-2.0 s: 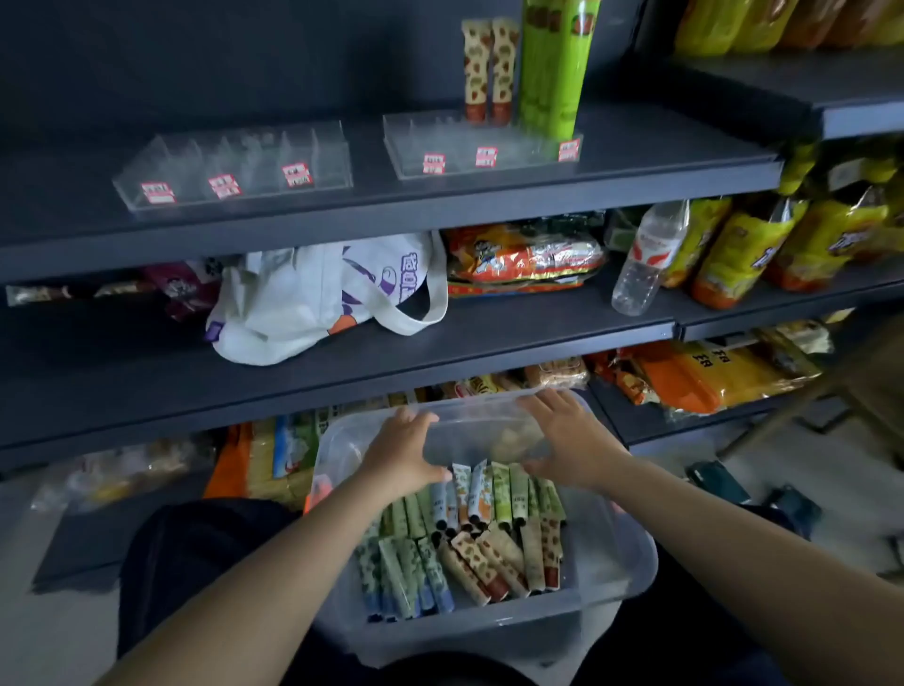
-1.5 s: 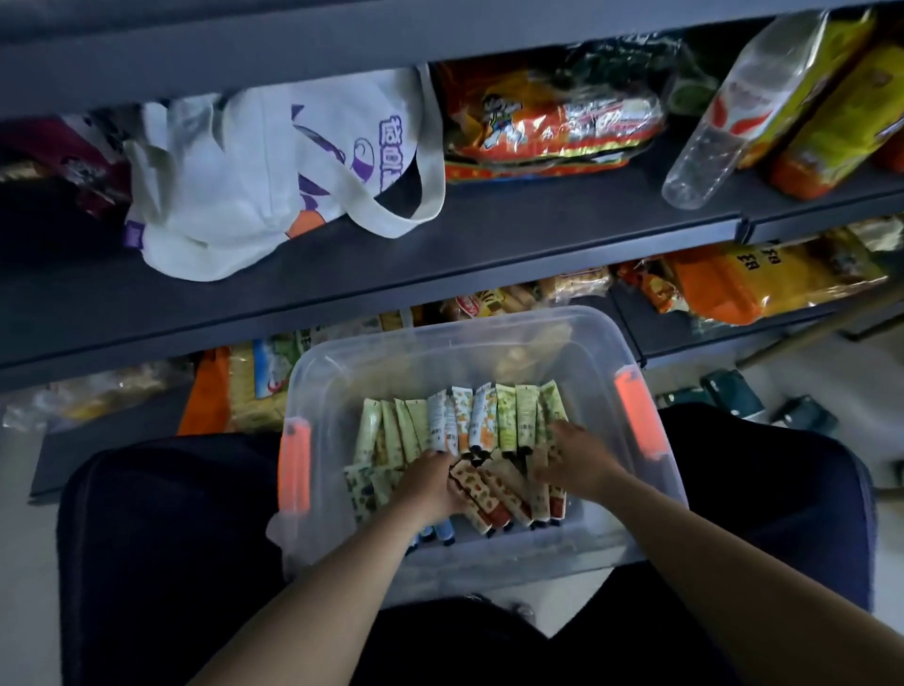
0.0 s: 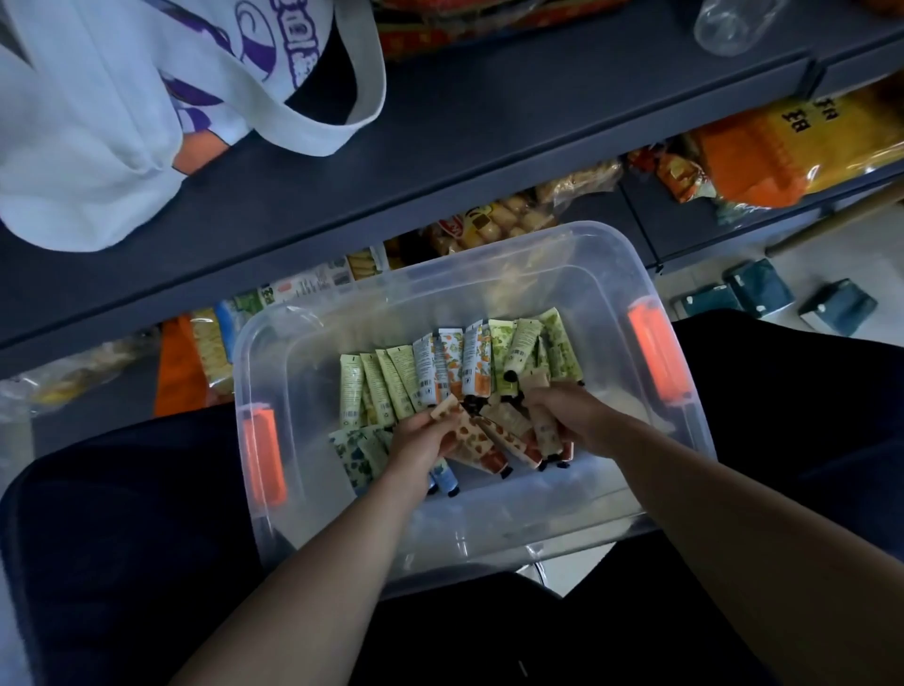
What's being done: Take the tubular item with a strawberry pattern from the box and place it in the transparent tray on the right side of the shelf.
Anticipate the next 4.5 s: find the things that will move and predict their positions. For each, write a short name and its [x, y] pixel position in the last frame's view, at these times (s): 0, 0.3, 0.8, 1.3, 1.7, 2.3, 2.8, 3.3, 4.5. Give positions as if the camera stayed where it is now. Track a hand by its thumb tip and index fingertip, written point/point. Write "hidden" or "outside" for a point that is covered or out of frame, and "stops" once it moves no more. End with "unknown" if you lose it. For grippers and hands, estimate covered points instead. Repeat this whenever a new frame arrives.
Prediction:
strawberry-pattern tube: [473, 438] [467, 430] [455, 401] [346, 189] hidden hidden hidden hidden hidden
strawberry-pattern tube: [542, 417] [541, 385] [565, 345] [620, 85] hidden hidden hidden hidden hidden
left hand: [457, 420]/[456, 415] [449, 396]/[458, 397] [461, 385]/[467, 362] [363, 163]/[349, 70] unknown
right hand: [523, 406]/[520, 412] [542, 340]/[517, 369] [541, 322]/[540, 312] [563, 16]/outside unknown

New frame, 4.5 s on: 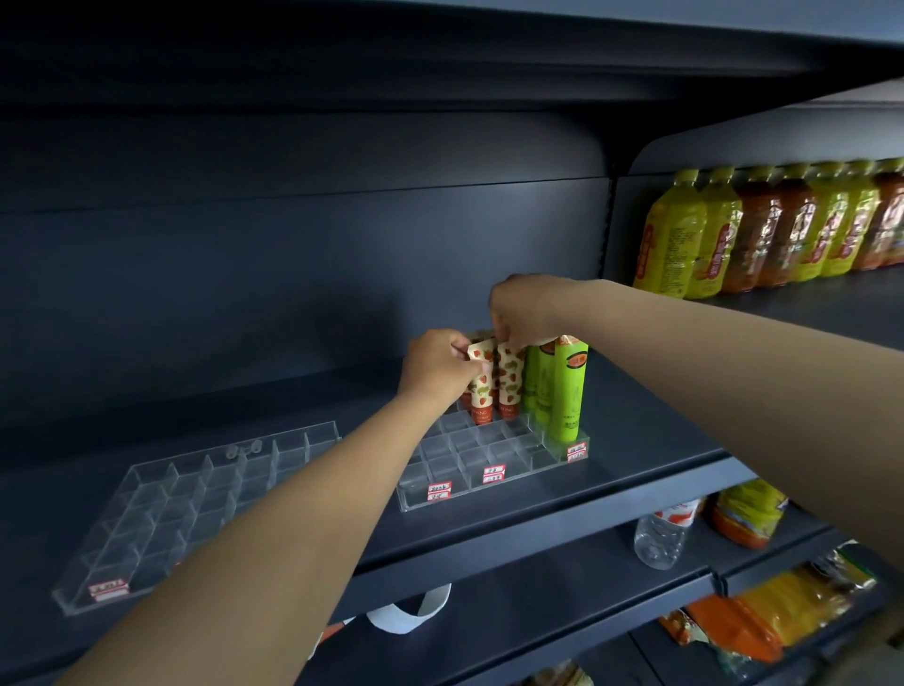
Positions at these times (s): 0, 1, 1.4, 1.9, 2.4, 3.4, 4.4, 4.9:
left hand: [489, 366]/[476, 351] [472, 356]/[446, 253] [494, 551]/[471, 427] outside outside outside outside outside
right hand: [514, 331]/[522, 335] [525, 349]/[502, 238] [558, 538]/[543, 410] outside outside outside outside outside

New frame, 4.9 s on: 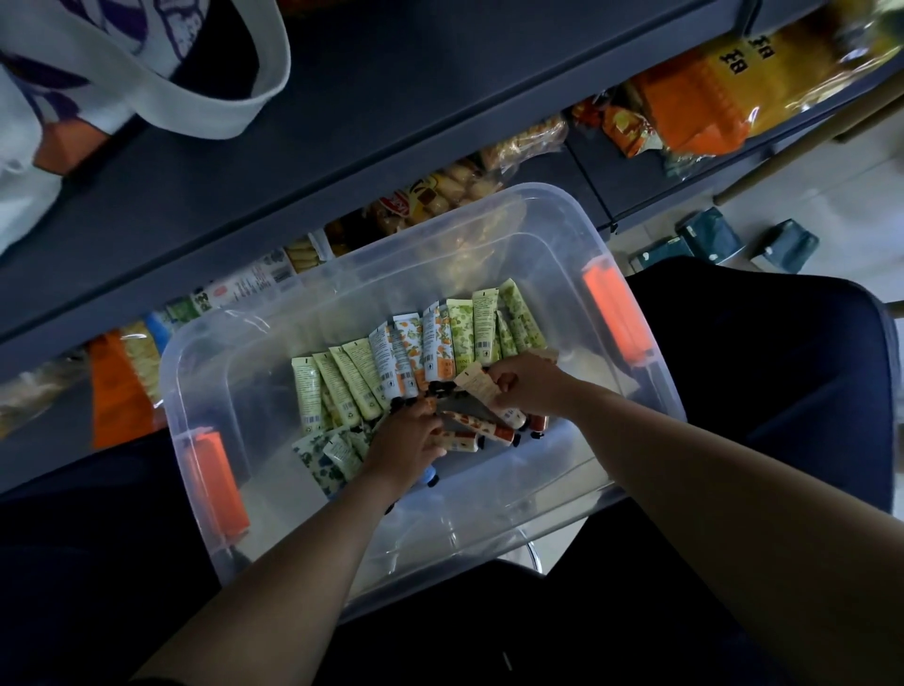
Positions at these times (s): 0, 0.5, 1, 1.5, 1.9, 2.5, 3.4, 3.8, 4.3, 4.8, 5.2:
strawberry-pattern tube: [456, 441] [454, 411] [408, 377] [338, 358] [336, 349] [294, 236] hidden hidden hidden hidden hidden
strawberry-pattern tube: [489, 395] [498, 361] [508, 309] [489, 283] [489, 250] [541, 129] hidden hidden hidden hidden hidden
left hand: [447, 442]/[442, 419] [454, 427]/[444, 405] [404, 405]/[393, 368] [335, 343]/[340, 338] [360, 312]/[362, 311] [298, 221]/[306, 149] unknown
right hand: [495, 405]/[488, 387] [493, 377]/[492, 360] [502, 319]/[489, 310] [482, 287]/[464, 286] [454, 252]/[445, 270] [504, 91]/[490, 85] unknown

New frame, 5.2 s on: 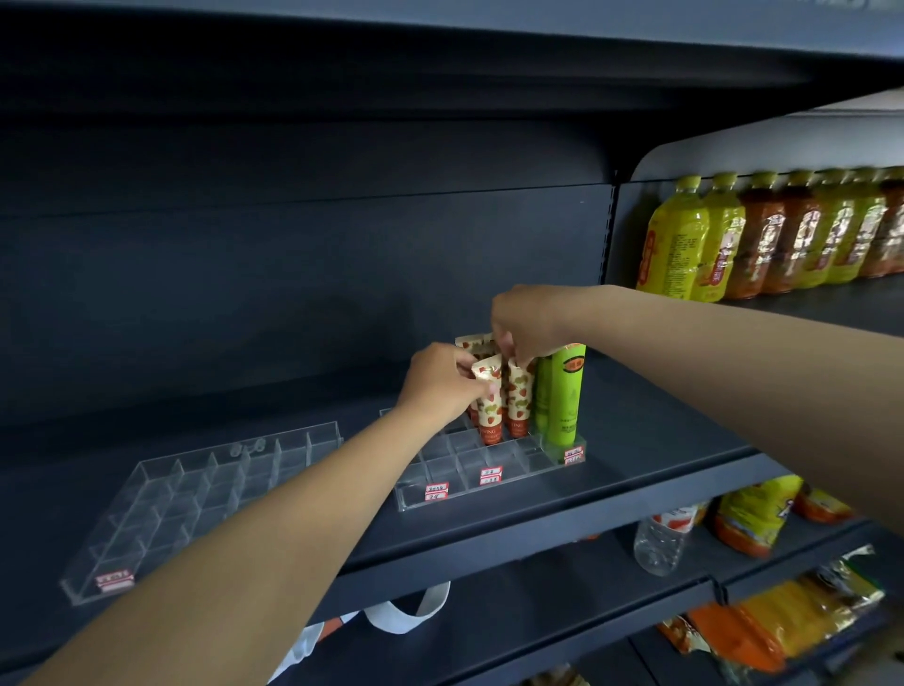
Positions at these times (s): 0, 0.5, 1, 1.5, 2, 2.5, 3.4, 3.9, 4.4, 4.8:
left hand: [496, 387]/[489, 375] [500, 365]/[489, 341] [497, 407]/[480, 301] outside/[510, 578] outside outside outside outside outside outside
right hand: [514, 361]/[512, 353] [521, 341]/[510, 313] [552, 403]/[517, 276] outside/[541, 555] outside outside outside outside outside outside

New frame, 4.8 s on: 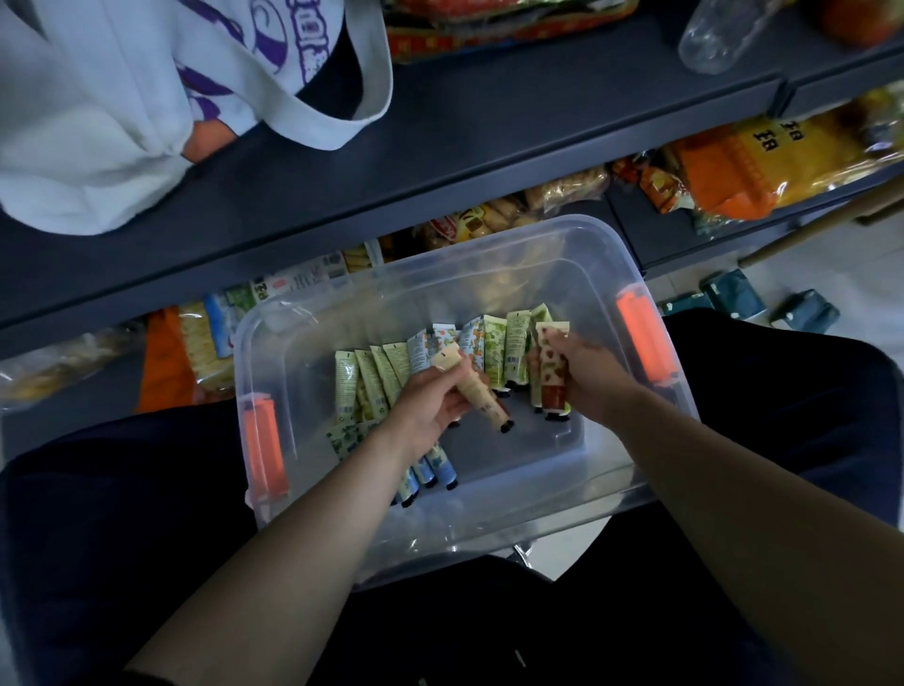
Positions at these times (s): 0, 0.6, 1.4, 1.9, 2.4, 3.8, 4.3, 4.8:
strawberry-pattern tube: [472, 386] [441, 374] [425, 72] hidden hidden hidden hidden hidden
strawberry-pattern tube: [552, 368] [533, 356] outside hidden hidden hidden hidden hidden
left hand: [469, 363]/[476, 367] [462, 341]/[461, 348] [448, 44]/[470, 11] unknown
right hand: [546, 334]/[533, 339] [521, 303]/[501, 304] outside unknown

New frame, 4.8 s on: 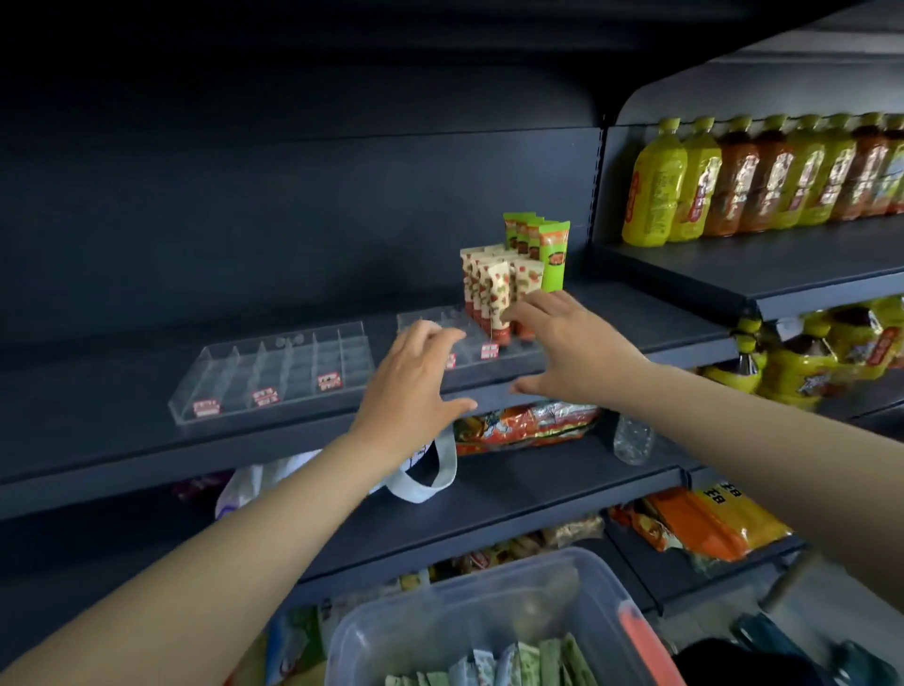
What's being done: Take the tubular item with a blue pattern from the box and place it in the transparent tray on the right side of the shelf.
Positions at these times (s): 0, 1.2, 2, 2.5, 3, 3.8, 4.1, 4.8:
blue-pattern tube: outside outside outside outside [448, 680] [414, 370] [396, 275] [401, 282]
blue-pattern tube: outside outside outside outside [502, 644] [471, 344] [442, 258] [427, 281]
left hand: [478, 397]/[464, 329] outside outside outside [460, 665]/[431, 642] [433, 349]/[414, 351] [405, 255]/[392, 263] [404, 267]/[396, 278]
right hand: [507, 388]/[502, 315] outside outside outside [495, 640]/[493, 611] [459, 334]/[458, 317] [434, 246]/[436, 234] [420, 262]/[421, 252]

